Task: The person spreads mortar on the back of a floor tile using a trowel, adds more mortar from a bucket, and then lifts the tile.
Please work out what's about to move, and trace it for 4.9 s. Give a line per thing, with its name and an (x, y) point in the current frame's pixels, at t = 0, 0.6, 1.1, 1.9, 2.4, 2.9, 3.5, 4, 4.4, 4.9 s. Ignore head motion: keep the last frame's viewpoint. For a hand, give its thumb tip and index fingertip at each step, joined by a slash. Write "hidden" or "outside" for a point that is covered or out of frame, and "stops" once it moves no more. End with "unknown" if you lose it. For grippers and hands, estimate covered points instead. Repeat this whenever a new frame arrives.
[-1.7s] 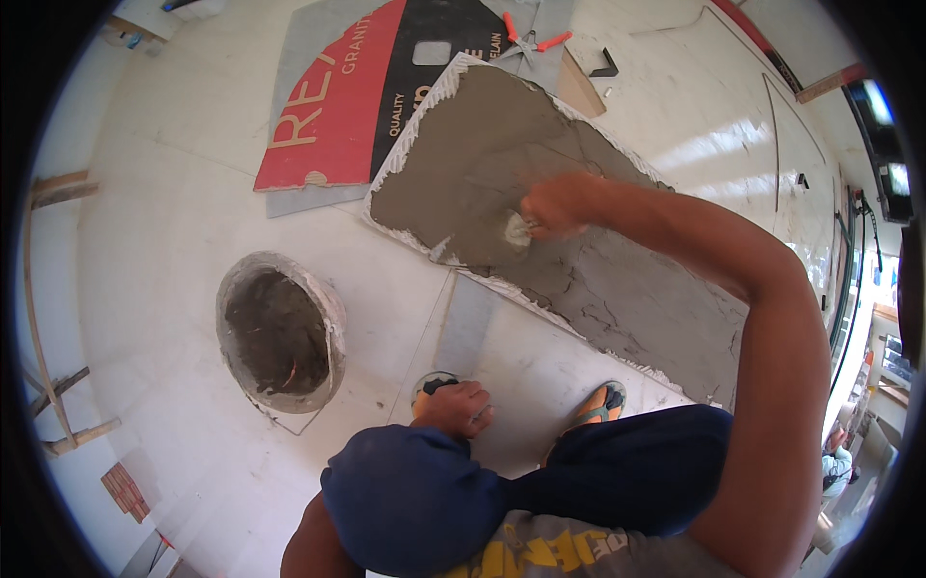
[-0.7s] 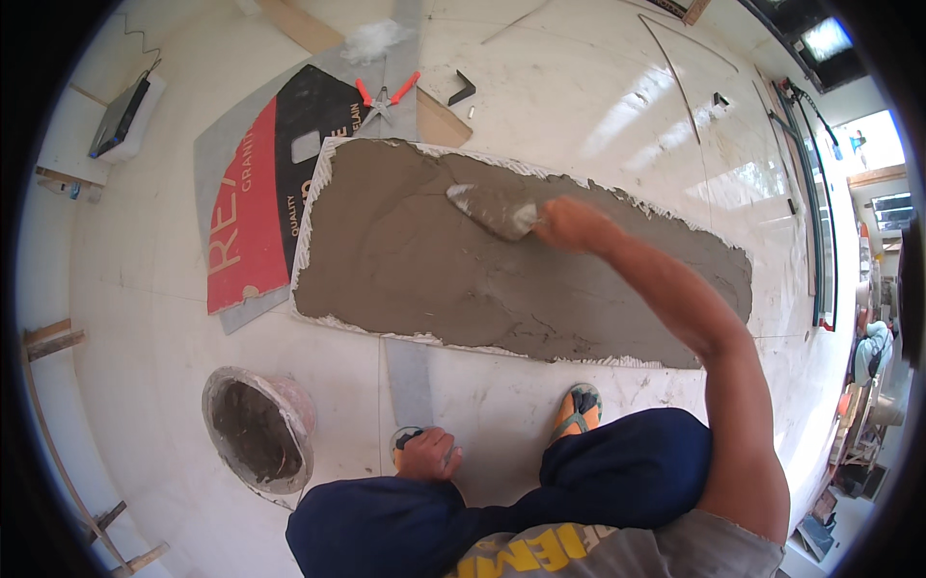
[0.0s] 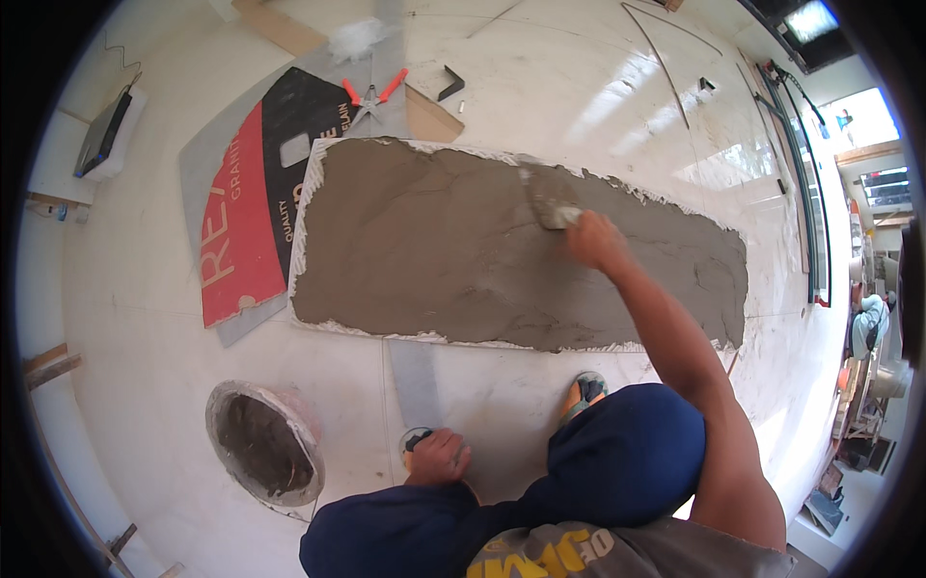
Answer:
metal trowel with wooden handle: (557, 208) (410, 196) (547, 214) (688, 252) (726, 261) (729, 278) (719, 343) (741, 325) (737, 296) (671, 340)
left hand: (469, 447)/(461, 444) (469, 451)/(462, 444) (465, 451)/(460, 446) (440, 367)/(425, 376) (367, 210)/(338, 223) (341, 186)/(312, 203) (307, 214)/(284, 230) (265, 231)/(248, 246) (234, 253)/(214, 273) (271, 231)/(251, 245)
right hand: (573, 227)/(584, 229) (429, 222)/(439, 237) (565, 239)/(565, 235) (692, 273)/(693, 276) (726, 275)/(725, 284) (721, 297)/(720, 302) (706, 358)/(705, 367) (737, 337)/(734, 350) (734, 316)/(730, 324) (675, 365)/(671, 374)

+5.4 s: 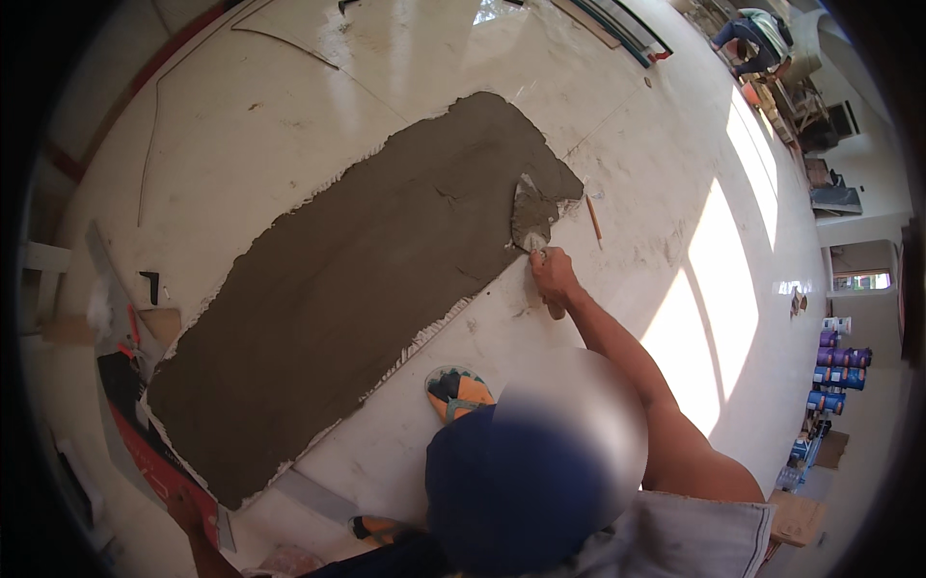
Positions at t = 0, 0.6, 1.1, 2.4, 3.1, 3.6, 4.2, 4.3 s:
metal trowel with wooden handle: (531, 228) (534, 240) (350, 381) (332, 391) (395, 366) (517, 263) (275, 424) (264, 415)
left hand: (179, 482)/(184, 496) (186, 482)/(185, 488) (172, 452)/(177, 465) (181, 472)/(190, 484) (178, 462)/(185, 473) (186, 477)/(193, 486) (184, 512)/(195, 519) (185, 515)/(196, 522)
right hand: (533, 254)/(540, 268) (538, 266)/(544, 282) (391, 381)/(404, 377) (368, 400)/(379, 397) (421, 387)/(439, 378) (522, 283)/(531, 300) (286, 404)/(292, 391) (277, 395)/(283, 383)

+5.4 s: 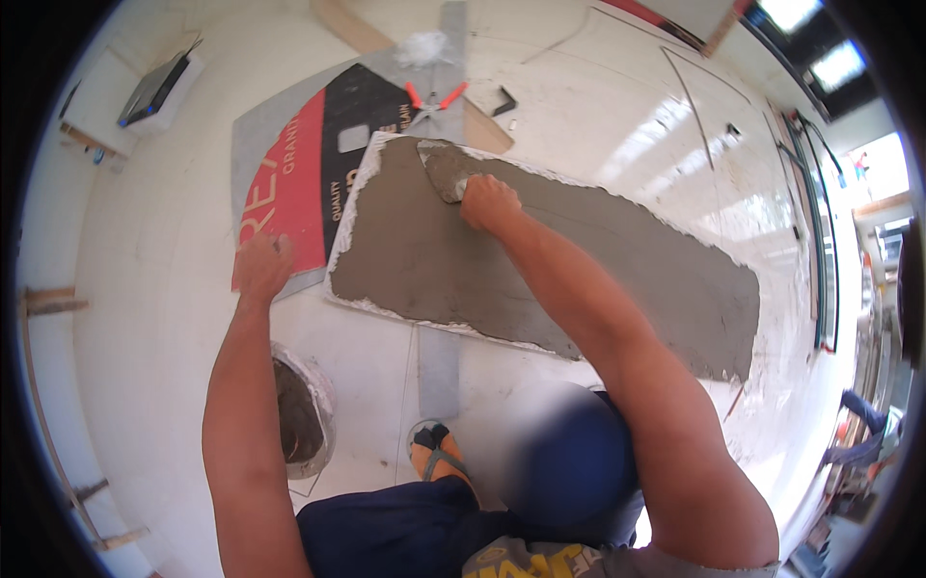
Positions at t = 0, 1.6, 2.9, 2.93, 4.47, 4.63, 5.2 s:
metal trowel with wooden handle: (453, 179) (626, 284) (724, 315) (715, 314) (505, 329) (472, 292) (290, 368)
mortar bucket: (298, 412) (298, 412) (298, 412) (298, 412) (298, 412) (298, 412) (277, 409)
left hand: (284, 235)/(275, 251) (284, 233)/(271, 244) (298, 227)/(281, 236) (292, 227)/(275, 236) (234, 155)/(214, 180) (158, 253)/(148, 288) (236, 450)/(258, 441)
right hand: (476, 199)/(476, 199) (642, 319)/(639, 320) (718, 337)/(717, 346) (708, 337)/(707, 345) (547, 359)/(548, 369) (509, 317)/(528, 339) (312, 377)/(340, 358)

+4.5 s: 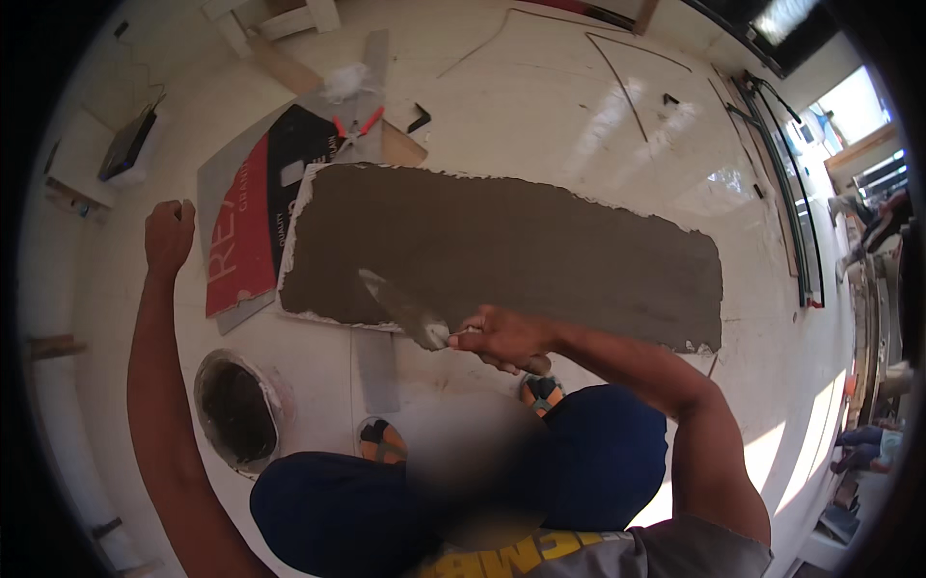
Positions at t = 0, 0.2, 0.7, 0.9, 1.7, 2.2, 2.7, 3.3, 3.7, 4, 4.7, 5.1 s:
metal trowel with wooden handle: (422, 324) (363, 292) (240, 380) (236, 378) (251, 349) (256, 376) (302, 325) (221, 404) (243, 393) stops
large mortar-coated floor tile: (506, 257) (506, 257) (506, 257) (506, 257) (506, 257) (506, 257) (506, 257) (506, 257) (506, 257) (506, 257) (505, 281) (487, 278)
mortar bucket: (243, 412) (243, 412) (264, 409) (262, 407) (245, 406) stops
left hand: (187, 207)/(176, 227) (140, 289)/(135, 317) (219, 457)/(240, 450) (222, 447)/(239, 445) (196, 406)/(208, 411) (199, 402)/(211, 405) (201, 403)/(209, 403) (169, 454)/(168, 443) (299, 398)/(310, 386) (407, 401)/(401, 394) (466, 338)/(485, 353) (459, 353)/(481, 365)
right hand: (452, 345)/(465, 356) (387, 305)/(416, 325) (260, 378)/(283, 361) (254, 366)/(269, 346) (287, 346)/(278, 325) (274, 331)/(271, 330) (332, 292)/(332, 287) (238, 397)/(227, 382) (475, 200)/(490, 188) (549, 167)/(562, 170) (500, 167)/(508, 177) (495, 168)/(508, 182)

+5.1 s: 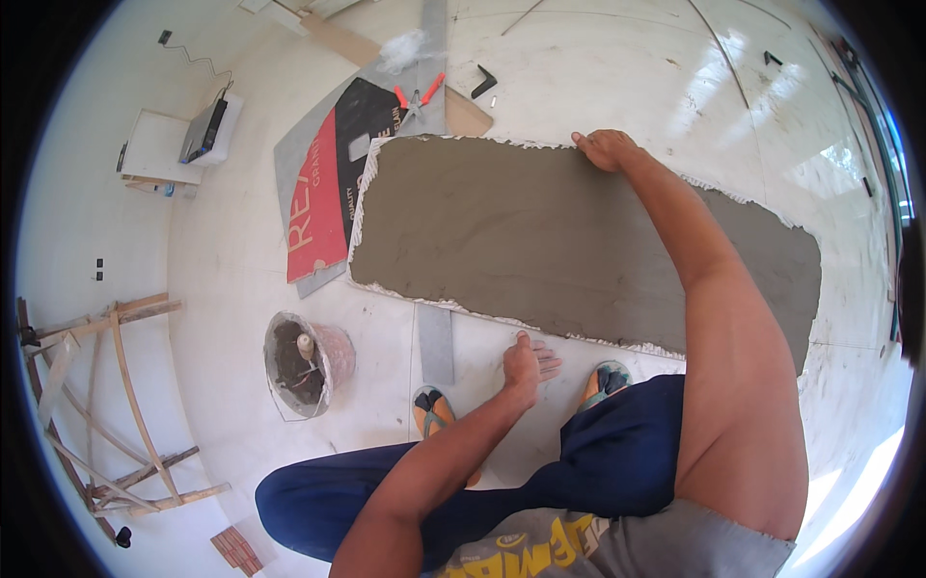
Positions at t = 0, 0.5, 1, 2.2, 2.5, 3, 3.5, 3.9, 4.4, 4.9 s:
large mortar-coated floor tile: (576, 246) (571, 245) (583, 252) (653, 311) (693, 320) (667, 348) (645, 379) (594, 348) (561, 371) (561, 374)
left hand: (523, 332)/(545, 346) (508, 327)/(518, 328) (498, 321)/(508, 324) (479, 169)/(465, 160) (453, 191)/(446, 174) (433, 319)/(420, 307) (428, 387)/(416, 385) (421, 389)/(431, 378) (442, 384)/(449, 365) (487, 491)/(490, 476)
right hand: (574, 135)/(591, 150) (575, 135)/(596, 151) (581, 129)/(601, 140) (559, 167)/(577, 171) (559, 217)/(580, 206) (589, 357)/(598, 342) (610, 426)/(605, 412) (636, 417)/(638, 385) (669, 416)/(651, 391) (661, 408)/(657, 395)

